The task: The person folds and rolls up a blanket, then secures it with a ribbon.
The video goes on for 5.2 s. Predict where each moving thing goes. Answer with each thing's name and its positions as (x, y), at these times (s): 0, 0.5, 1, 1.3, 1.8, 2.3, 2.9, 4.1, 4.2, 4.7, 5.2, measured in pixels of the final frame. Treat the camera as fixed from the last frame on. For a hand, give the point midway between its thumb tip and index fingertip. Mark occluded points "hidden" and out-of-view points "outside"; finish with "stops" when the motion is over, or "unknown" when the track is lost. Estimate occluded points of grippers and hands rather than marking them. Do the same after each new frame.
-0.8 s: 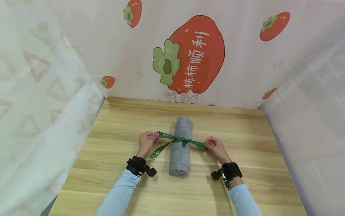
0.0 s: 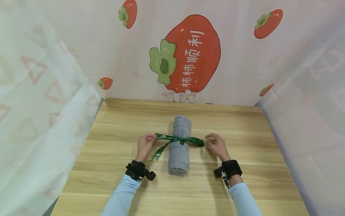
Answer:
left hand: (154, 137) (158, 134) (160, 136) (159, 137) (165, 159) (166, 151) (167, 140) (170, 162) (172, 167) (178, 168) (177, 183)
right hand: (202, 141) (179, 144) (182, 148) (183, 151) (183, 159) (183, 153) stops

